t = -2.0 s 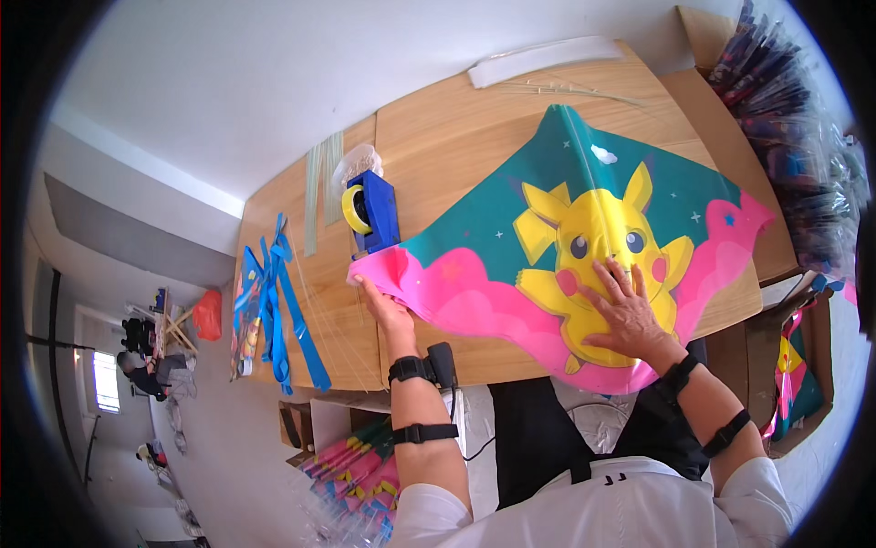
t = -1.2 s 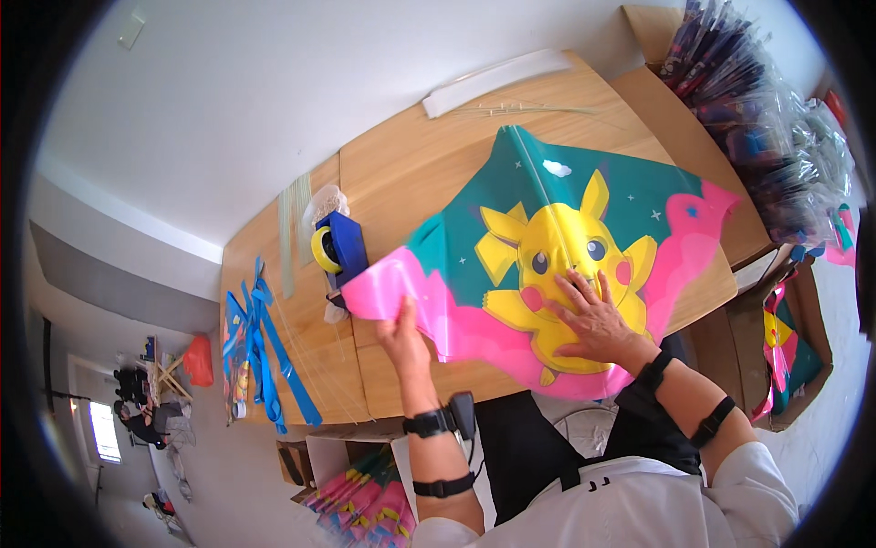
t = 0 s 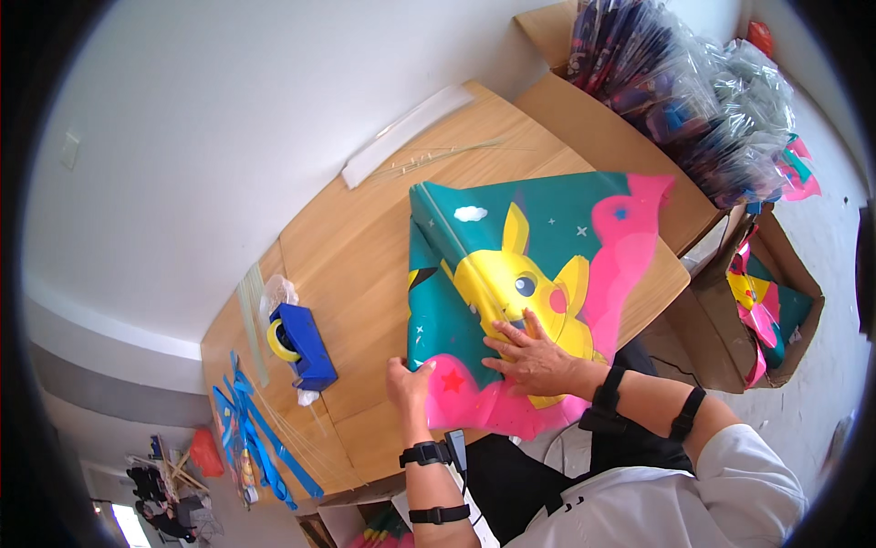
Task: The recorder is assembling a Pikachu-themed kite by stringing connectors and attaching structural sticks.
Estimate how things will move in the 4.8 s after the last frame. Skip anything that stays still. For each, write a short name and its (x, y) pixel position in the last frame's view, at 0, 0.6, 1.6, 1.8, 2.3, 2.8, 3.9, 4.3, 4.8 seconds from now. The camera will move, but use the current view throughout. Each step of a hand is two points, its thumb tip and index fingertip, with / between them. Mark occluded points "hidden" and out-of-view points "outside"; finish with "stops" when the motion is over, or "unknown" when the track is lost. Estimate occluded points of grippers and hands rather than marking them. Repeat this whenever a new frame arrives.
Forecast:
Pikachu kite sail: (495, 293) (494, 296) (494, 295) (492, 294) (447, 280) (464, 248) (507, 236) (493, 241) (489, 240)
left hand: (428, 364)/(408, 364) (432, 366)/(420, 366) (428, 369)/(419, 370) (416, 364)/(409, 360) (318, 279)/(303, 274) (367, 169)/(366, 163) (500, 176)/(505, 151) (355, 379)/(373, 388) (400, 420)/(399, 413)
right hand: (510, 393)/(489, 365) (515, 240)/(512, 219) (611, 189)/(611, 173) (611, 188)/(605, 176) (675, 279)/(668, 269) (525, 454)/(517, 437) (431, 426)/(423, 446) (442, 402)/(422, 427) (452, 412)/(446, 426)

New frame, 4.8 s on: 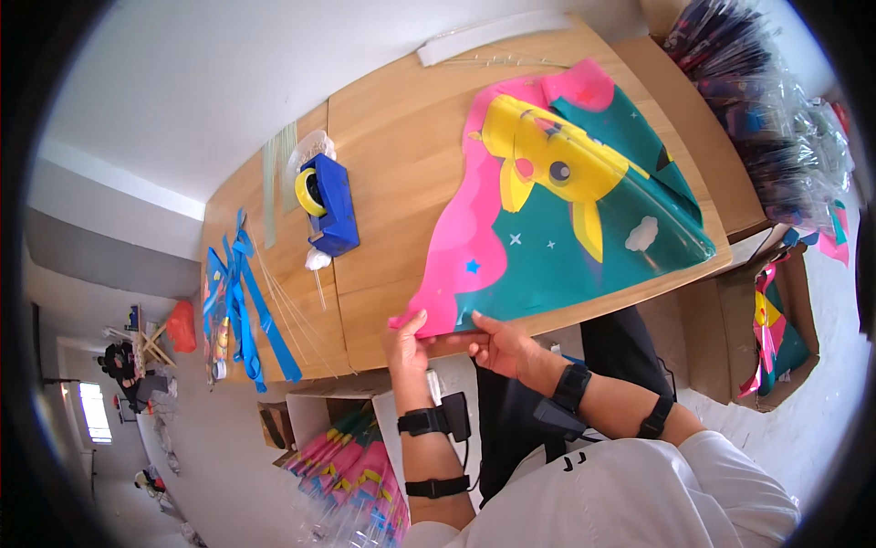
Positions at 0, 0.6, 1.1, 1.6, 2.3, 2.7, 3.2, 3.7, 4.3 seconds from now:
bunch of sticks fitted with connectors: (498, 60) (498, 60) (498, 60) (498, 60) (498, 60) (498, 60) (498, 60) (498, 60) (504, 86)
left hand: (417, 308)/(416, 302) (416, 315)/(407, 318) (413, 321)/(408, 321) (474, 298)/(464, 275) (461, 306)/(425, 285) (509, 296)/(479, 260) (529, 300)/(501, 265) (529, 302)/(504, 261) unknown
right hand: (477, 312)/(466, 326) (678, 179)/(688, 174) (665, 178)/(673, 172) (636, 227)/(634, 200) (587, 277)/(584, 237) (597, 264)/(595, 226) (630, 96)/(636, 109) (585, 83)/(586, 71) (558, 82)/(561, 79)

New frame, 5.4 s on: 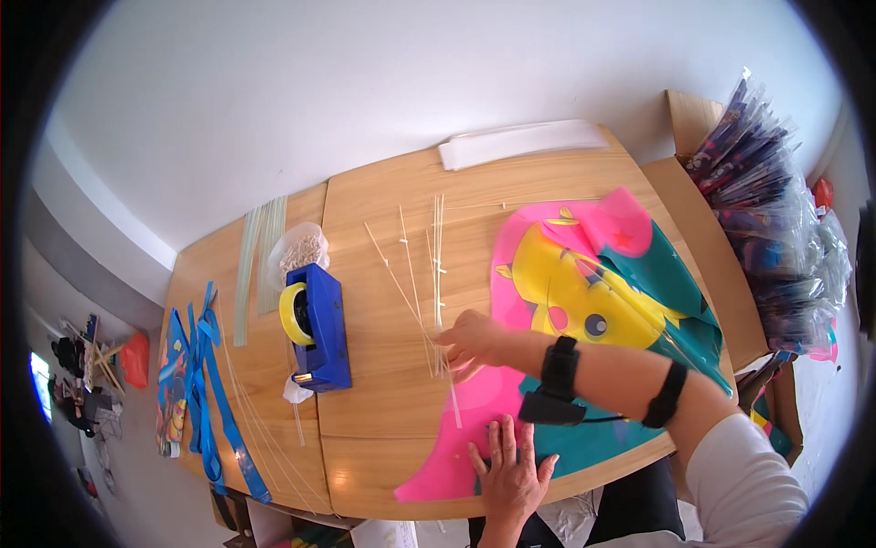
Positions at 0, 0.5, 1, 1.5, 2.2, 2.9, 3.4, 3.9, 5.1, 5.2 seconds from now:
single stick fitted with a connector: (504, 204) (499, 207) (518, 161) (450, 286) (442, 291) stops
plastic bowl of connectors: (300, 252) (300, 252) (300, 252) (300, 252) (300, 252) (338, 211) (538, 440) (560, 473) (557, 446) (587, 439)
bundle of pale plain sticks: (246, 274) (246, 274) (246, 274) (246, 274) (240, 276) (259, 260) (261, 358) (582, 488) (467, 409) (485, 411)
left hand: (553, 457)/(524, 429) (444, 367)/(418, 363) (421, 337)/(413, 339) (392, 357)/(384, 357) (255, 307)/(254, 315) (252, 304)/(254, 303) (279, 464)/(282, 473) outside (454, 466)/(451, 465) (466, 459)/(461, 459)
right hand: (434, 337)/(445, 343) (547, 202)/(546, 199) (528, 170)/(527, 167) (458, 283)/(460, 275) (339, 255)/(322, 256) (383, 227)/(387, 221) (590, 465)/(592, 461) (603, 491)/(576, 488) (582, 474)/(590, 467) (607, 472)/(614, 466)

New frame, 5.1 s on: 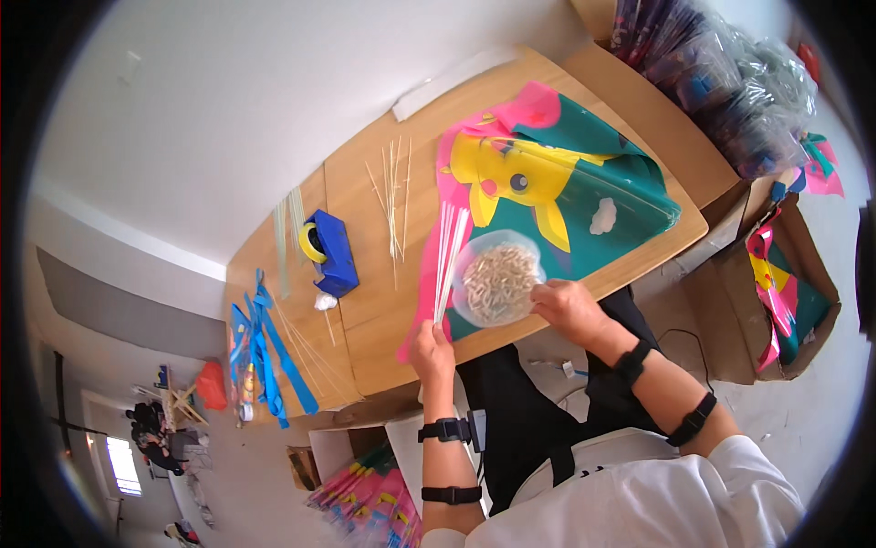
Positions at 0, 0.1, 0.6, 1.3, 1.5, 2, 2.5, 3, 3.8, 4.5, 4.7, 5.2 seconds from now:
plastic bowl of connectors: (498, 279) (523, 269) stops
bundle of pale plain sticks: (443, 281) (461, 282) stops
thin pale stick: hidden hidden hidden (441, 293) (442, 322) (481, 377) (490, 404) (496, 399) (494, 392) (518, 395) (532, 385) (525, 359)
small white connector: hidden hidden hidden (519, 241) (532, 231) (531, 291) (549, 289) (547, 300) (543, 294) (563, 311) (564, 299) (530, 339)
left hand: (437, 326)/(436, 326) (448, 320)/(445, 321) (444, 318)/(443, 311) (427, 315)/(427, 313) (440, 343)/(440, 341) (477, 381)/(482, 358) (479, 419)/(487, 399) (488, 413)/(500, 390) (487, 404)/(501, 380) (515, 395)/(515, 395) (529, 387)/(528, 387) (520, 373)/(522, 375)
right hand: (537, 309)/(544, 301) (563, 306)/(567, 298) (540, 260)/(540, 253) (522, 243)/(524, 245) (534, 229)/(526, 238) (544, 286)/(532, 292) (560, 280)/(543, 286) (554, 304)/(539, 289) (553, 301)/(544, 293) (564, 307)/(559, 309) (570, 297)/(562, 296) (531, 338)/(528, 340)

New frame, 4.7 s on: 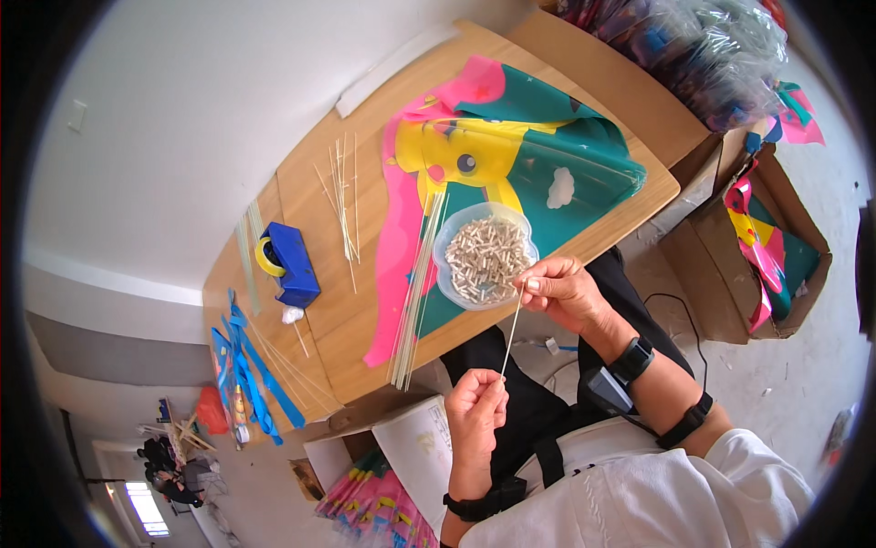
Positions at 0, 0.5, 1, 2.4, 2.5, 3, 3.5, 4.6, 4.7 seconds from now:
thin pale stick: (501, 381) (490, 354) (478, 337) hidden hidden hidden hidden hidden hidden
thin pale stick: hidden hidden hidden (414, 276) (412, 277) (399, 281) (435, 322) (450, 324) (451, 325)
small white connector: (523, 285) (491, 333) (497, 274) hidden hidden hidden hidden hidden hidden
small white connector: hidden hidden hidden hidden (466, 243) (478, 224) (495, 220) (484, 238) (484, 238)
left hand: (500, 381)/(499, 382) (487, 369)/(490, 370) (463, 386)/(462, 386) (412, 278)/(407, 283) (409, 280)/(404, 284) (392, 285)/(392, 286) (427, 337)/(429, 324) (442, 345)/(448, 314) (442, 345)/(448, 314)
right hand: (529, 282)/(521, 282) (492, 332)/(490, 333) (500, 268)/(496, 276) (472, 246)/(476, 248) (475, 244)/(478, 249) (482, 225)/(473, 229) (498, 216)/(489, 221) (494, 236)/(487, 237) (494, 236)/(488, 237)

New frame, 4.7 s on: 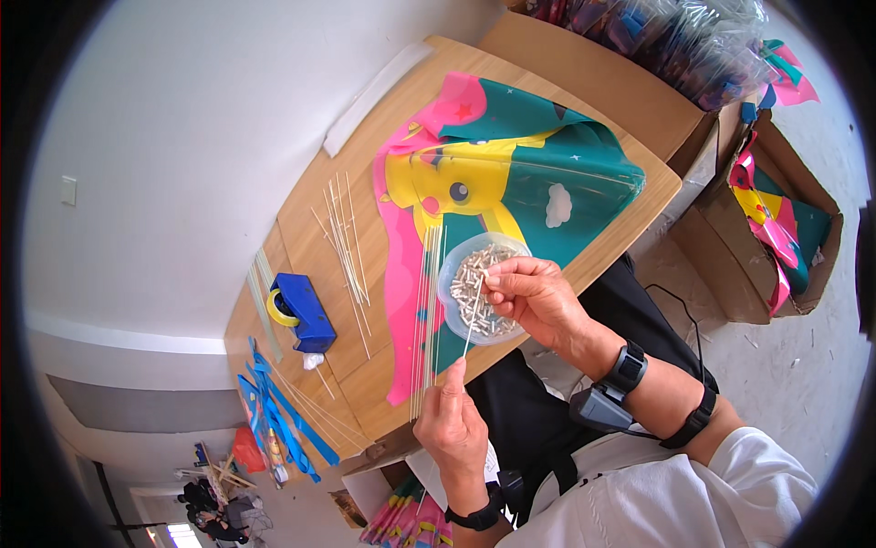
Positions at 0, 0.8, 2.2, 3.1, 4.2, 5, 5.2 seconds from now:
thin pale stick: (461, 367) (466, 374) (466, 376) (491, 397) hidden hidden hidden
thin pale stick: hidden hidden hidden hidden (415, 323) (393, 315) (391, 325)
small white connector: (485, 275) (489, 282) (490, 283) (510, 297) hidden hidden hidden
small white connector: hidden hidden hidden hidden hidden (456, 279) (477, 259)
left hand: (456, 386)/(458, 358) (461, 390)/(463, 364) (460, 393)/(464, 366) (486, 400)/(486, 393) (415, 335)/(417, 338) (414, 325)/(410, 327) (412, 337)/(408, 340)
right hand: (494, 272)/(488, 273) (493, 272)/(491, 282) (495, 286)/(486, 281) (517, 297)/(508, 291) (483, 321)/(484, 321) (467, 281)/(465, 280) (480, 254)/(475, 260)

